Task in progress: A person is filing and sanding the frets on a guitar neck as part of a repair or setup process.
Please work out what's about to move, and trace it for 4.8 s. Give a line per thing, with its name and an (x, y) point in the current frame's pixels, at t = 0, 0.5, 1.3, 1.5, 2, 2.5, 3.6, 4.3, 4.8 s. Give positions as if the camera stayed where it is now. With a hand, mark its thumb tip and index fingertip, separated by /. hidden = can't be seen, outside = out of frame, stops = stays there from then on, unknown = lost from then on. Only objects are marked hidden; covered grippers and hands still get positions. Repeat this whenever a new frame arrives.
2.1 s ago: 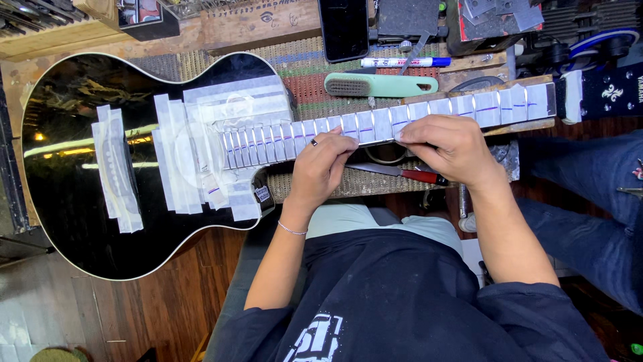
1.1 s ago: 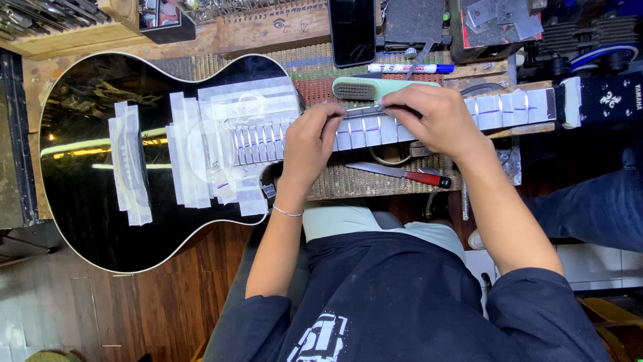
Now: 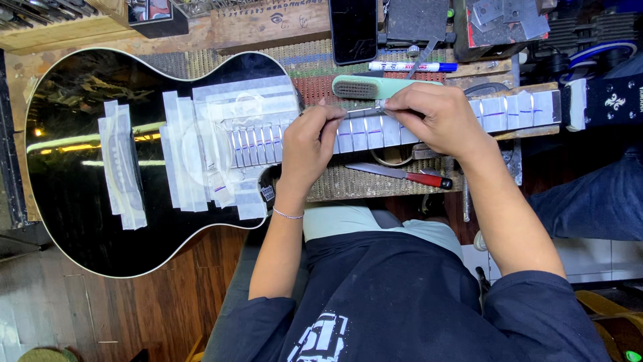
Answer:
small dark metal fret rocker: (365, 113) (363, 111) (366, 122) (366, 123) (366, 123) (366, 130) stops
left hand: (338, 118)/(344, 118) (338, 117)/(344, 118) (340, 128)/(345, 129) (340, 128)/(345, 129) (341, 127)/(344, 130) (341, 136)/(345, 137) stops
right hand: (390, 108)/(387, 112) (392, 108)/(386, 110) (391, 117)/(387, 121) (391, 117)/(388, 121) (391, 116)/(389, 122) (391, 122)/(388, 127) stops

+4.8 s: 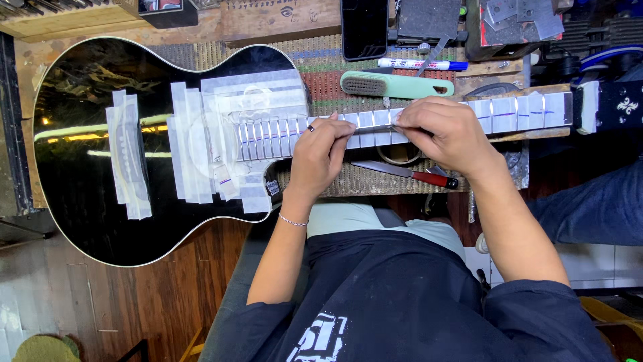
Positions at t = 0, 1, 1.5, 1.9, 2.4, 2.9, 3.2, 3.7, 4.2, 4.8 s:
small dark metal fret rocker: (376, 129) (375, 127) (377, 139) (378, 139) (375, 159) (370, 159) (372, 128) stops
left hand: (348, 131)/(353, 133) (347, 132)/(352, 130) (350, 140)/(358, 139) (351, 139)/(359, 140) (353, 161)/(360, 162) (337, 154)/(344, 153) (345, 129)/(351, 127) stops
right hand: (398, 124)/(398, 129) (400, 123)/(398, 121) (401, 133)/(396, 134) (400, 133)/(398, 136) (402, 160)/(397, 159) (395, 165)/(392, 152) (399, 127)/(391, 122) (398, 121)/(392, 122) (398, 123)/(393, 120) (399, 124)/(397, 126)

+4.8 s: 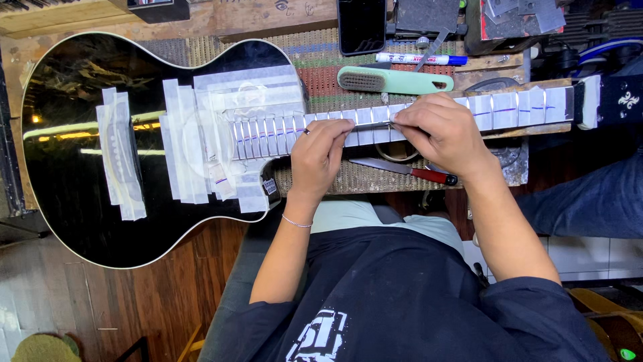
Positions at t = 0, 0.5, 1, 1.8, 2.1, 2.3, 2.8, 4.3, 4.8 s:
small dark metal fret rocker: (373, 126) (372, 126) (323, 150) hidden hidden hidden hidden hidden hidden
red-handled fret file: (405, 169) (405, 169) (395, 170) (412, 209) (387, 180) (383, 174) (380, 172) (378, 135) (378, 135)
left hand: (345, 130)/(353, 127) (345, 129)/(352, 126) (307, 129)/(318, 130) (346, 148)/(360, 127) (347, 144)/(364, 131) (348, 144)/(366, 131) (349, 144)/(366, 132) (351, 140)/(369, 124) (350, 140)/(369, 124)
right hand: (398, 121)/(396, 123) (397, 120)/(393, 120) (402, 180)/(401, 177) (412, 241)/(412, 209) (390, 215)/(391, 177) (381, 211)/(382, 173) (378, 217)/(377, 178) (372, 185)/(383, 143) (372, 185)/(382, 143)

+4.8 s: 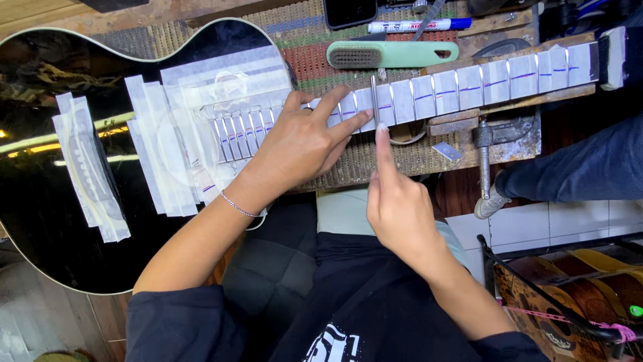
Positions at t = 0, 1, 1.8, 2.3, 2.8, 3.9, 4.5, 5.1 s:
small dark metal fret rocker: hidden hidden hidden hidden hidden (326, 148) (377, 125) (374, 114)
red-handled fret file: (379, 122) (383, 151) (382, 153) (384, 150) (383, 156) (373, 150) (391, 154) (391, 154)
left hand: (348, 130)/(368, 110) (347, 130)/(366, 112) (347, 129)/(367, 112) (348, 132)/(368, 116) (343, 133)/(366, 113) (311, 132)/(335, 140) (364, 131)/(357, 98) (347, 117)/(358, 114)
right hand: (376, 178)/(384, 130) (382, 204)/(386, 157) (382, 205)/(384, 159) (383, 202)/(389, 157) (382, 209)/(386, 163) (386, 163)/(379, 151) (397, 124)/(399, 114) (399, 107)/(397, 104)

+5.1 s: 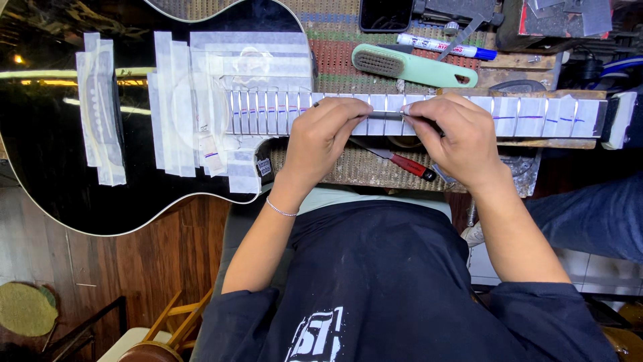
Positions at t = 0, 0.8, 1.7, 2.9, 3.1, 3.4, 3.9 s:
small dark metal fret rocker: (386, 116) (387, 117) (388, 116) (380, 145) (363, 167) (317, 147) hidden
red-handled fret file: (393, 158) (393, 158) (393, 158) (393, 158) (393, 158) (384, 157) (392, 186)
left hand: (360, 112)/(370, 111) (357, 114)/(369, 117) (358, 115)/(370, 115) (353, 134)/(366, 135) (345, 151)/(356, 155) (311, 127)/(327, 132) (360, 138)/(369, 110)
right hand: (411, 114)/(409, 111) (410, 113)/(409, 118) (409, 114)/(408, 118) (408, 145)/(400, 144) (382, 186)/(382, 171) (390, 164)/(389, 150) (396, 198)/(395, 184)

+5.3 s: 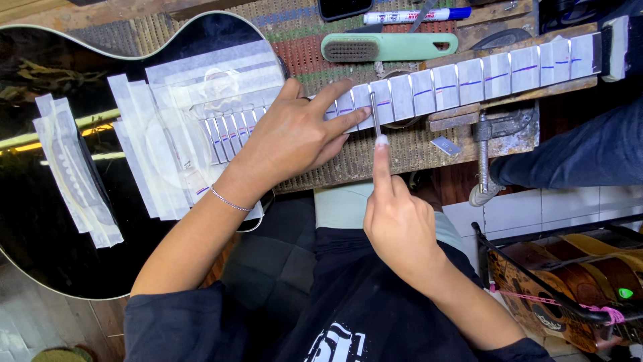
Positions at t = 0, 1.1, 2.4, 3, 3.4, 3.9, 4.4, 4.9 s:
red-handled fret file: (379, 136) (375, 130) (376, 125) (380, 134) (375, 123) (369, 92) (377, 125) (371, 119)
right hand: (382, 190)/(379, 143) (377, 185)/(376, 137) (379, 183)/(380, 134) (380, 185)/(387, 140) (377, 178)/(381, 129) (369, 153)/(373, 97) (379, 176)/(385, 127) (375, 176)/(379, 125)

